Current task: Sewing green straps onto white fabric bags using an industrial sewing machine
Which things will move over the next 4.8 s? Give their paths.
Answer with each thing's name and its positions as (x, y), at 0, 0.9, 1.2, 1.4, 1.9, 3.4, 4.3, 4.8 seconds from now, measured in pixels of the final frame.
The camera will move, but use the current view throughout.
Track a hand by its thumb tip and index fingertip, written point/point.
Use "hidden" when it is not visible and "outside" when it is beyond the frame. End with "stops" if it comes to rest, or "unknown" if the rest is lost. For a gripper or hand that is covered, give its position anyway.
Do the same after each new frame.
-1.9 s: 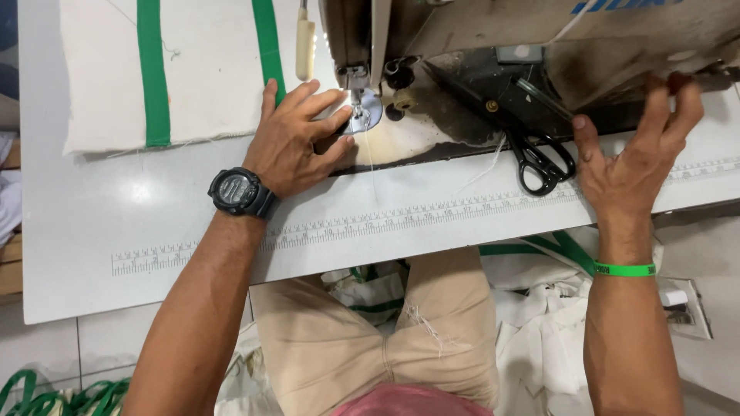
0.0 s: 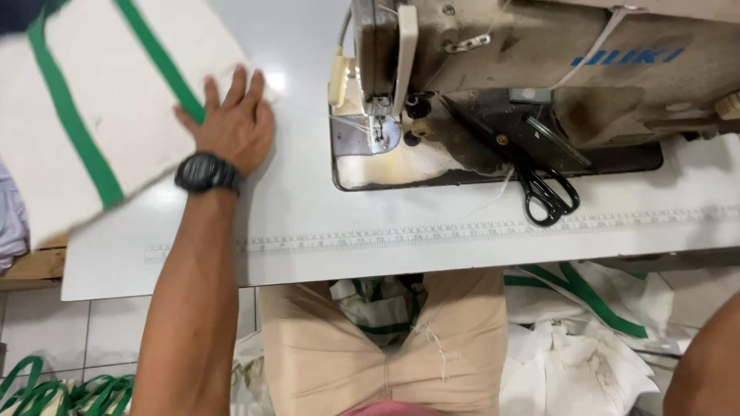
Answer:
white fabric bag with green straps: (110, 98) (133, 247) (127, 244) (128, 238) (136, 226) (225, 269) (189, 236) (203, 204)
black tailor scissors: (515, 156) (490, 285) (393, 281) (386, 274) (514, 234) (420, 305) (495, 248) (535, 161)
left hand: (264, 104)/(260, 73) (299, 253)/(296, 247) (300, 253)/(295, 251) (297, 251)/(293, 249) (250, 170)/(247, 132) (331, 253)/(273, 201) (279, 175)/(221, 128) (215, 164)/(200, 133)

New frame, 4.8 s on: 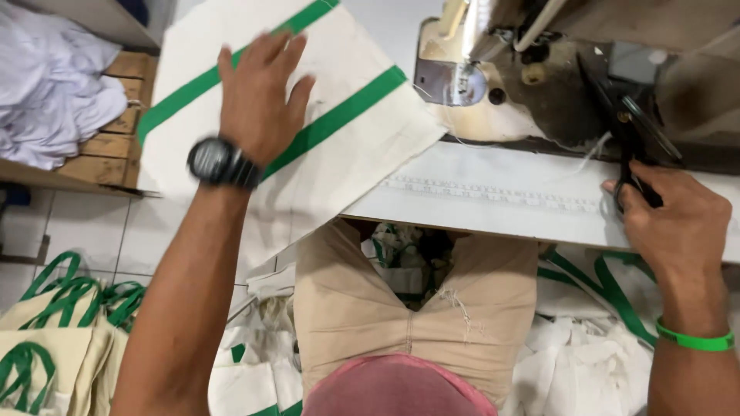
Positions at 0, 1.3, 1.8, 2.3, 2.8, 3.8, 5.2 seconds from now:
white fabric bag with green straps: (289, 116) (275, 117) (275, 110) (278, 114) (277, 108) (273, 115) (285, 119)
left hand: (309, 77)/(301, 41) (270, 113)/(270, 112) outside (348, 22)/(349, 20) (335, 6)/(333, 10) (360, 56)/(360, 43) (351, 6)/(338, 11)
right hand: (629, 186)/(637, 167) (478, 124)/(481, 106) (371, 140)/(379, 130) (374, 135)/(383, 128) (376, 134)/(383, 128) (376, 165)/(389, 162) (389, 162)/(398, 159)

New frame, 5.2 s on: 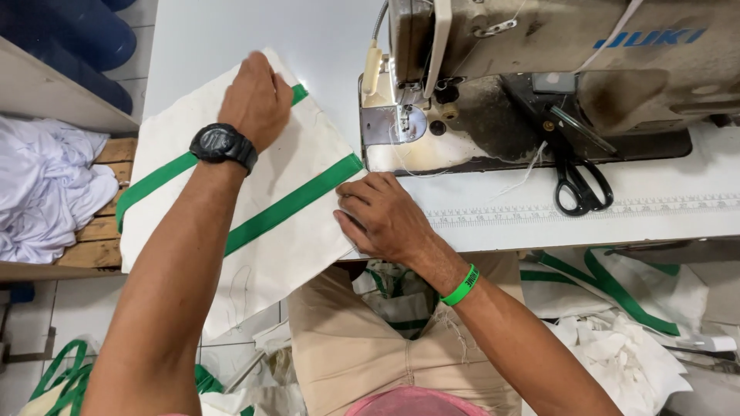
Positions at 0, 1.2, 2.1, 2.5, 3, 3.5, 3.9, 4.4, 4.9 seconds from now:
black tailor scissors: (558, 144) (558, 144) (558, 144) (558, 144) (558, 144) (517, 117) (511, 105) (397, 275) (372, 280)
left hand: (285, 80)/(274, 86) (304, 127)/(308, 125) (263, 119)/(263, 93) (287, 236)/(241, 202) (215, 293)/(213, 330) (273, 309)/(283, 307) (276, 321)/(287, 321) (277, 321)/(288, 316) (211, 325)/(183, 331)
right hand: (337, 211)/(346, 207) (339, 211)/(341, 205) (337, 211)/(343, 209) (326, 235)/(345, 221) (440, 297)/(440, 289) (504, 121)/(535, 110) (516, 124)/(528, 123) (321, 305)/(326, 282) (294, 309)/(294, 280)

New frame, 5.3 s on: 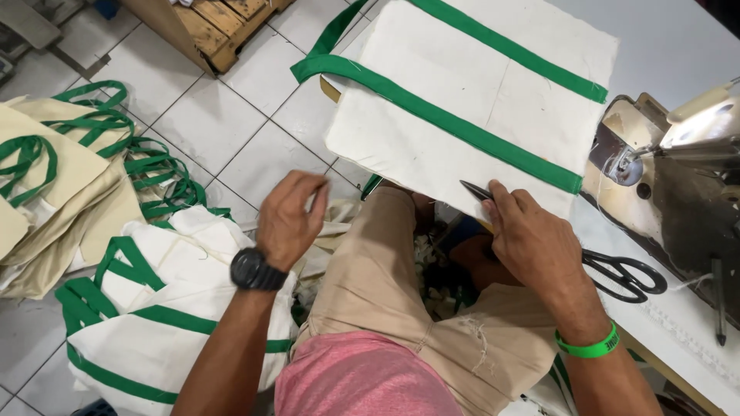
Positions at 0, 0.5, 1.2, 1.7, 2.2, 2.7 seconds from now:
white fabric bag with green straps: (474, 98) (474, 98) (453, 93) (424, 156) (423, 274) (451, 321)
black tailor scissors: (561, 245) (555, 255) (698, 289) outside stops
left hand: (323, 197)/(321, 192) (376, 170)/(367, 158) (447, 215)/(495, 167) unknown
right hand: (487, 205)/(493, 185) (482, 214)/(487, 202) (670, 265)/(670, 214) (527, 313)/(606, 270) outside outside

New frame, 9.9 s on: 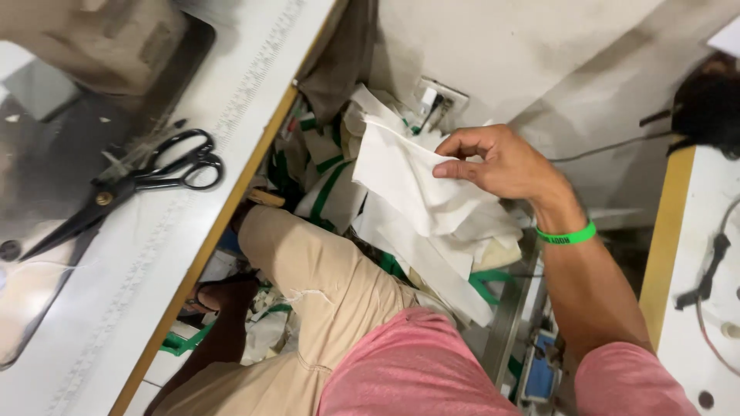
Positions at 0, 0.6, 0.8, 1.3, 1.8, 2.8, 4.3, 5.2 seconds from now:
black tailor scissors: (121, 188) (121, 188) (121, 188) (121, 188) (121, 188) (110, 192) (66, 188) (66, 188)
plain white fabric piece: (416, 179) (208, 395) (131, 402) outside outside (50, 412) (27, 414) outside
right hand: (435, 176)/(430, 162) (267, 274)/(273, 269) (252, 248)/(245, 242) (162, 258)/(118, 254) (263, 319)/(208, 336) (150, 189)/(106, 190) outside (71, 324)/(57, 315)

